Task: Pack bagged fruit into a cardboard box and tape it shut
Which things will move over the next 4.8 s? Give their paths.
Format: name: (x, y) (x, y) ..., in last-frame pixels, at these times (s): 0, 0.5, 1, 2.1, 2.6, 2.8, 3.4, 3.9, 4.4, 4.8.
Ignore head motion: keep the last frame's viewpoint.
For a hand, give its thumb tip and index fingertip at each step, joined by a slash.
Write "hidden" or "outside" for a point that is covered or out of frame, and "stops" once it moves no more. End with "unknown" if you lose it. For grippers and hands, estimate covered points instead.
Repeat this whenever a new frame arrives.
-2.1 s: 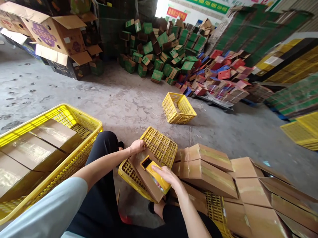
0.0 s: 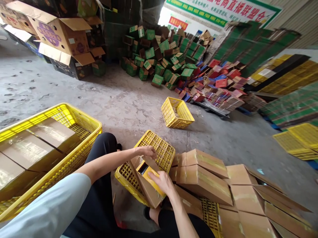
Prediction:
yellow tape dispenser: (151, 179) (154, 177) (146, 180) (134, 166) (151, 180) (152, 180) (150, 176) (151, 176) (150, 174) (152, 177)
thin scrap of tape: hidden hidden hidden hidden (179, 159) (189, 168) (201, 193) (230, 151) (169, 160) (166, 156)
right hand: (150, 173)/(154, 181) (154, 168)/(151, 178) (152, 175)/(149, 173) (153, 160)/(150, 163) (189, 163)/(187, 167) (199, 173)/(200, 178) (204, 188)/(205, 185) (213, 148)/(205, 149) (171, 167)/(172, 171) (149, 172)/(149, 174)

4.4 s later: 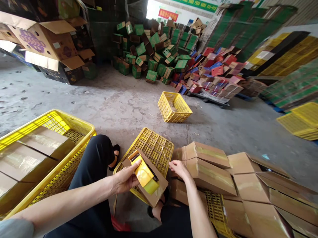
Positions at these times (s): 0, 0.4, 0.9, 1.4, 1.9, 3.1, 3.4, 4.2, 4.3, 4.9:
yellow tape dispenser: (144, 173) (145, 175) (152, 172) (153, 180) (152, 181) (153, 182) (153, 189) (153, 210) (154, 211) (154, 217)
small brown cardboard box: (146, 177) (146, 177) (146, 177) (146, 182) (147, 181) (147, 184) (146, 187) (145, 190) stops
left hand: (141, 160)/(144, 165) (145, 162)/(147, 165) (138, 160)/(144, 170) (135, 165)/(137, 157) (136, 186)/(140, 163) (135, 181)/(144, 161) (136, 189)/(145, 167) (135, 190)/(146, 167) (138, 184)/(146, 168) (143, 164)/(143, 160)
right hand: (168, 162)/(168, 166) (140, 170)/(142, 172) (152, 164)/(150, 176) (155, 169)/(155, 184) (150, 176)/(153, 185) (154, 178)/(155, 188) (153, 183)/(154, 192) (153, 204)/(151, 217) (153, 205)/(150, 217) (159, 206)/(154, 217)

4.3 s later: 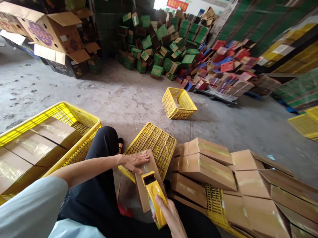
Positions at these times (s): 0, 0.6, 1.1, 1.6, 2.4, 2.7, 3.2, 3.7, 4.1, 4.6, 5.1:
yellow tape dispenser: (156, 198) (156, 202) (155, 170) (155, 169) (157, 174) (157, 174) (161, 179) (161, 181) (165, 185) (165, 187) (170, 195)
small brown cardboard box: (148, 180) (146, 182) (143, 162) (145, 160) (145, 160) (145, 160) (145, 160) (145, 160) (145, 161) (146, 162) (147, 163)
left hand: (141, 174)/(149, 160) (146, 156)/(146, 153) (139, 141)/(138, 137) (135, 168)/(141, 148) (140, 178)/(148, 155) (139, 178)/(147, 155) (140, 181)/(148, 157) (143, 184)/(151, 161) (143, 185)/(151, 161) (145, 191)/(155, 167) (145, 192)/(155, 169)
right hand: (156, 192)/(152, 203) (161, 193)/(156, 203) (156, 165)/(156, 172) (154, 163)/(156, 171) (156, 169)/(157, 176) (155, 170)/(157, 178) (160, 175)/(161, 182) (159, 176)/(161, 184) (164, 181)/(166, 189) (163, 182)/(165, 191) (168, 190)/(170, 198)

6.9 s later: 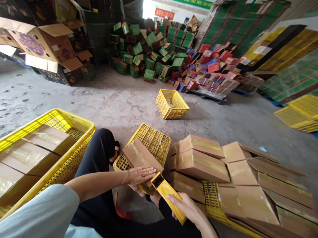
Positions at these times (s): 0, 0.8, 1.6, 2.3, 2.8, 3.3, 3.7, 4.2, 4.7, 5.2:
yellow tape dispenser: (169, 198) (171, 201) (174, 203) (171, 195) (186, 205) (152, 171) (156, 176) (160, 180) (161, 181) (167, 190)
small brown cardboard box: (142, 163) (142, 163) (142, 165) (142, 165) (147, 176) (137, 163) (140, 165) stops
left hand: (145, 196)/(155, 174) (145, 199)/(157, 178) (147, 193)/(156, 173) (135, 142)/(131, 149) (135, 148)/(135, 152) (129, 151)/(141, 149) (126, 177)/(141, 156) (125, 173)/(139, 156) (124, 183)/(142, 166) (125, 180)/(141, 165)
right hand: (166, 193)/(168, 202) (170, 198)/(170, 204) (170, 197)/(173, 205) (169, 189)/(173, 196) (181, 195)/(191, 210) (149, 162)/(155, 176) (153, 169)/(159, 181) (158, 174)/(162, 188) (158, 176)/(163, 190) (167, 186)/(175, 199)

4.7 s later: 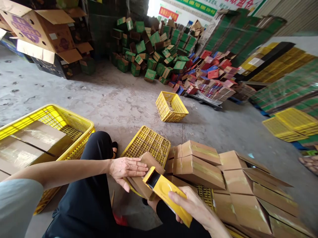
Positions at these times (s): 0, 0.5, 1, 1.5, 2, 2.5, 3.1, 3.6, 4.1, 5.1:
yellow tape dispenser: (168, 195) (176, 206) (175, 204) (178, 204) (179, 208) (187, 216) (187, 218) (180, 218) (175, 208) (149, 177)
small brown cardboard box: (145, 175) (144, 175) (145, 175) (146, 173) (146, 175) (148, 175) (148, 175) (149, 180) (148, 181) (147, 183)
left hand: (128, 194)/(146, 176) (129, 190)/(145, 174) (133, 204)/(152, 184) (133, 201)/(151, 182) (138, 208)/(158, 189) (141, 208)/(157, 191) (147, 211)/(162, 195) (147, 195)/(159, 178) unknown
right hand: (166, 191)/(169, 203) (178, 204)/(182, 215) (174, 200)/(179, 212) (180, 204)/(185, 215) (177, 206)/(183, 217) (190, 218)/(192, 227) (188, 217)/(189, 227) (181, 213)/(182, 221) (172, 202)/(176, 214) (143, 167)/(145, 177)

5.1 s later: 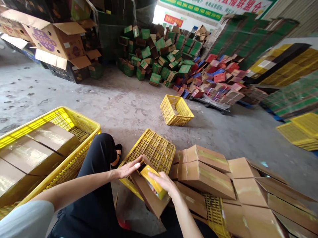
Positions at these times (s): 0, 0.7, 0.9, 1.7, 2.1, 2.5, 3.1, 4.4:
yellow tape dispenser: (154, 181) (155, 182) (157, 186) (161, 191) (160, 193) (161, 192) (165, 199) hidden
small brown cardboard box: (152, 187) (151, 186) (149, 187) (151, 186) (150, 186) (150, 186) (151, 186) (148, 176)
left hand: (140, 163)/(143, 156) (143, 168)/(145, 159) (142, 172)/(145, 159) (136, 190)/(146, 167) (138, 196)/(149, 173) (139, 193)/(150, 172) (141, 197)/(152, 176) (143, 179)/(152, 170)
right hand: (148, 171)/(149, 181) (151, 176)/(154, 185) (155, 180)/(158, 190) (158, 185)/(159, 193) (158, 187)/(160, 196) (158, 186)/(160, 196) (164, 193)/(164, 203) unknown

